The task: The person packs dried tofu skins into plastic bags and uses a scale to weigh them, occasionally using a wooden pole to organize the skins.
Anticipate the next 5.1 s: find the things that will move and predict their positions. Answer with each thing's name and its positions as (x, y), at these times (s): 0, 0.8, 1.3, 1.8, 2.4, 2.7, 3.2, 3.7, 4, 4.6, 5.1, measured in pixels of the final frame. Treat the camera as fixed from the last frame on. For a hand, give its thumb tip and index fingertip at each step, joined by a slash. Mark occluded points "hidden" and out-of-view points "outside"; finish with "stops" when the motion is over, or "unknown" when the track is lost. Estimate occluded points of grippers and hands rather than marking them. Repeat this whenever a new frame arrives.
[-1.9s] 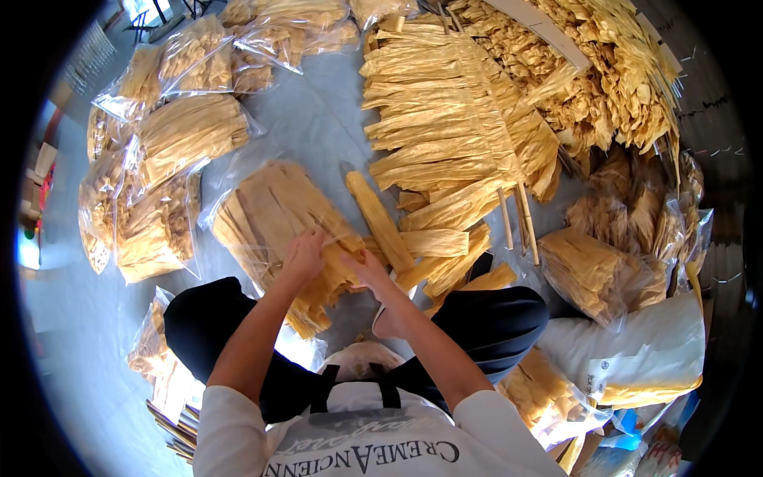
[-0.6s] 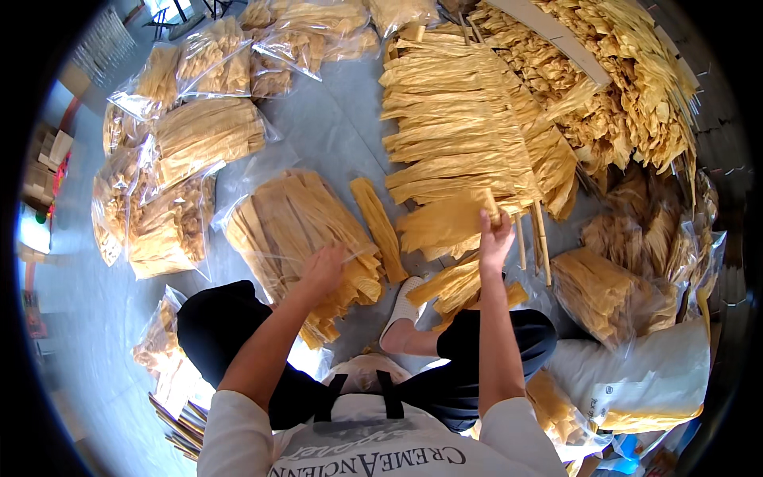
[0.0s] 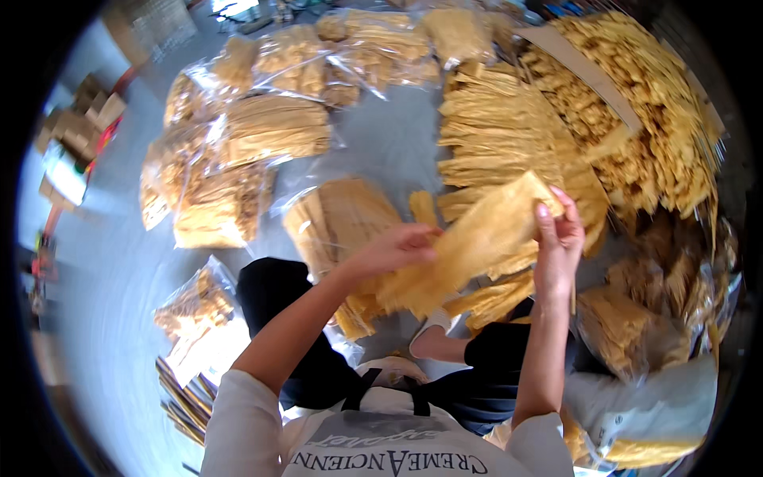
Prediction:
clear zip bag of tofu skins: (200, 320) (200, 320) (200, 320) (185, 332) (183, 338) (184, 334) (201, 329) stops
wide dried tofu skin sheet: (471, 244) (227, 276) (226, 282) (220, 308) (214, 321) (213, 315) hidden hidden hidden hidden hidden
left hand: (436, 255)/(437, 226) (231, 265)/(239, 251) (268, 307)/(255, 294) (226, 320)/(209, 307) (238, 342)/(213, 331) (255, 341)/(228, 330) (263, 311)/(255, 303) (329, 328)/(323, 316) (336, 327)/(335, 318) (333, 331)/(333, 320) (254, 304)/(253, 283)
right hand: (539, 203)/(546, 186) (297, 321)/(285, 260) (289, 282)/(280, 241) (259, 293)/(250, 266) (242, 324)/(249, 294) (250, 303)/(251, 278) (260, 290)/(241, 272) (263, 290)/(247, 275) (269, 285)/(258, 273) (278, 279)/(263, 274) (494, 212)/(496, 202)

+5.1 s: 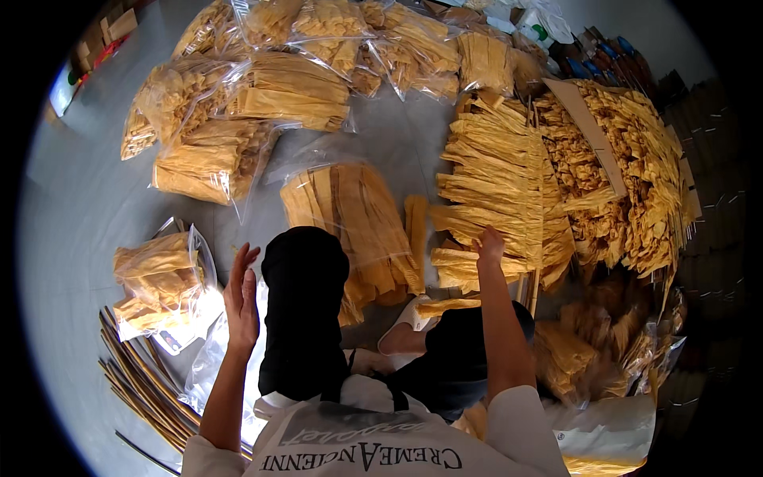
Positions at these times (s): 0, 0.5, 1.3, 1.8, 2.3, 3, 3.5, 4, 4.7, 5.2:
long folded dried tofu skin: (416, 238) (416, 238) (422, 237) (384, 187) (256, 251) (239, 313) (237, 314) (232, 313) (235, 304) (226, 286)
left hand: (253, 272)/(251, 248) (300, 280)/(292, 243) (313, 274)/(309, 238) (330, 268)/(296, 213) (264, 287)/(257, 276) (245, 305)/(246, 305) (241, 307)/(245, 307) (236, 308)/(237, 309) (234, 296)/(238, 293) (222, 282)/(225, 278)
right hand: (481, 232)/(484, 223) (414, 290)/(419, 290) (434, 276)/(434, 280) (483, 224)/(474, 222) (336, 245)/(319, 213) (294, 266)/(288, 244) (299, 265)/(292, 245) unknown

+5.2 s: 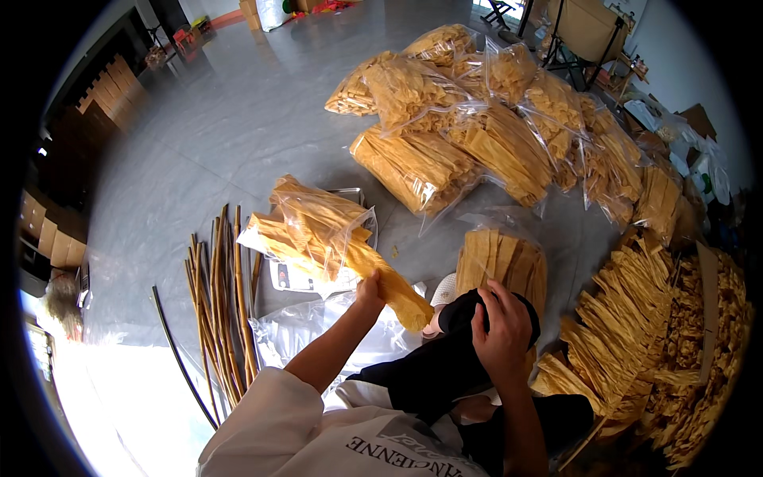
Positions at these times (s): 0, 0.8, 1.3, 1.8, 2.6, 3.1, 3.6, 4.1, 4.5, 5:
long folded dried tofu skin: (379, 274) (373, 261) (367, 250) (348, 246) (346, 248) (348, 240) (352, 231) hidden hidden hidden
left hand: (375, 268)/(378, 267) (368, 257)/(371, 254) (360, 240)/(362, 240) (334, 225)/(328, 232) (332, 235)/(324, 234) (330, 234)/(320, 230) (383, 269)/(403, 251) (372, 303)/(379, 295) (369, 341)/(373, 340) (327, 299)/(340, 299)

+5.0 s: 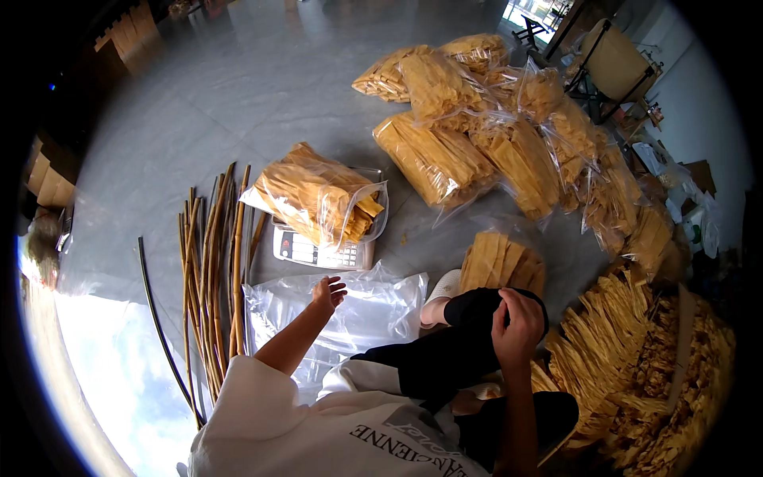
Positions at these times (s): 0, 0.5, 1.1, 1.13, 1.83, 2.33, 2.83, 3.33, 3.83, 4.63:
clear zip bag of tofu skins: (315, 197) (315, 197) (334, 175) (343, 168) (654, 322) (631, 447) (637, 414) (596, 359) (545, 335) (555, 350)
left hand: (325, 275)/(338, 277) (325, 238)/(331, 247) (333, 172)/(337, 176) (339, 155)/(344, 158) (670, 176)/(673, 180) (676, 346)/(672, 353) (656, 321)/(647, 333) (586, 257)/(581, 262) (514, 262)/(500, 268) (546, 306)/(522, 295)
right hand: (506, 305)/(507, 292) (515, 314)/(519, 297) (425, 363)/(434, 340) (426, 363)/(435, 340) (472, 386)/(500, 370) (497, 416)/(535, 415) (494, 416)/(526, 411) (506, 444)/(523, 440) (450, 425)/(457, 421) (457, 416)/(454, 416)

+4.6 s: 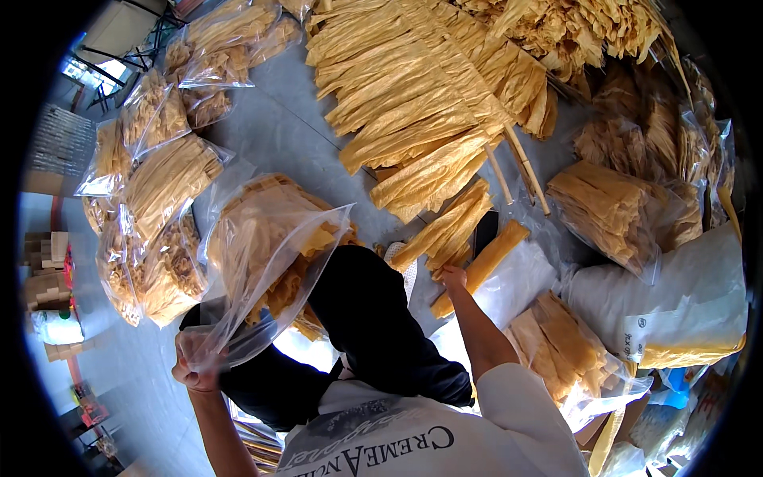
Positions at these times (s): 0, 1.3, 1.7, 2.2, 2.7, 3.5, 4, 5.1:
clear zip bag of tofu skins: (272, 272) (245, 268) (222, 284) (212, 288) (211, 290) (214, 293) (219, 285) (144, 380)
small dried tofu skin piece: (448, 256) (319, 352) (201, 372) hidden hidden hidden hidden hidden
left hand: (181, 362)/(188, 363) (196, 358)/(208, 350) (201, 360)/(215, 348) (205, 360)/(220, 350) (214, 357)/(233, 344) (214, 361)/(234, 357) (201, 357)/(217, 357) (116, 414)/(119, 413)
right hand: (444, 268)/(443, 269) (432, 282)/(422, 277) (298, 299)/(277, 288) (287, 282)/(276, 275) (269, 285)/(257, 273) (268, 324)/(248, 306) (268, 322)/(249, 316) (344, 218)/(335, 200)

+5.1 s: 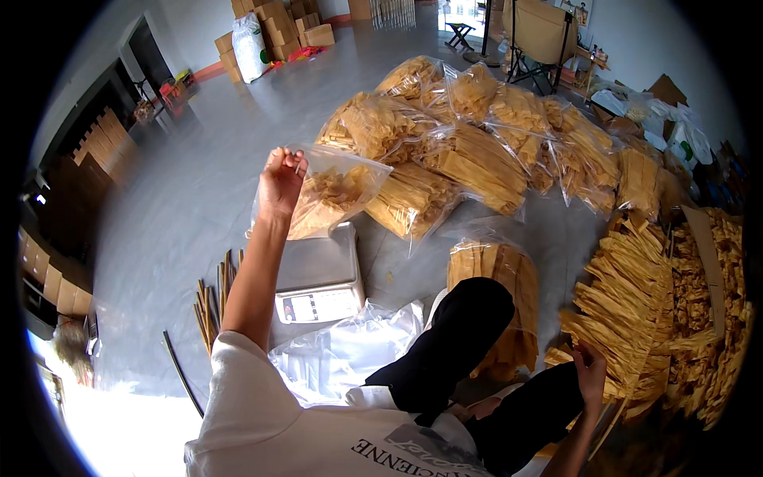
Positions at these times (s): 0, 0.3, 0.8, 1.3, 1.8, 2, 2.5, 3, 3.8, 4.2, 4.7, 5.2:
clear zip bag of tofu skins: (324, 191) (315, 256) (324, 275) (324, 275) (325, 271) (341, 205) (477, 208) (546, 251) (562, 377) (571, 63) (527, 81) (527, 81)
left hand: (282, 150)/(286, 156) (350, 269)/(351, 275) (362, 300)/(369, 308) (370, 306)/(378, 318) (362, 273)/(370, 282) (334, 197)/(349, 214) (403, 113)/(414, 152) (615, 208)/(608, 247) (638, 273)/(622, 286) (508, 5)/(510, 5) (503, 223)/(510, 189) (528, 310)/(548, 293)
right hand: (576, 353)/(581, 341) (577, 352)/(582, 342) (580, 351)/(585, 340) (583, 350)/(588, 339) (581, 351)/(586, 341) (580, 351)/(585, 342) (575, 356)/(580, 349) (580, 362)/(586, 356) (598, 394)/(602, 388) stops

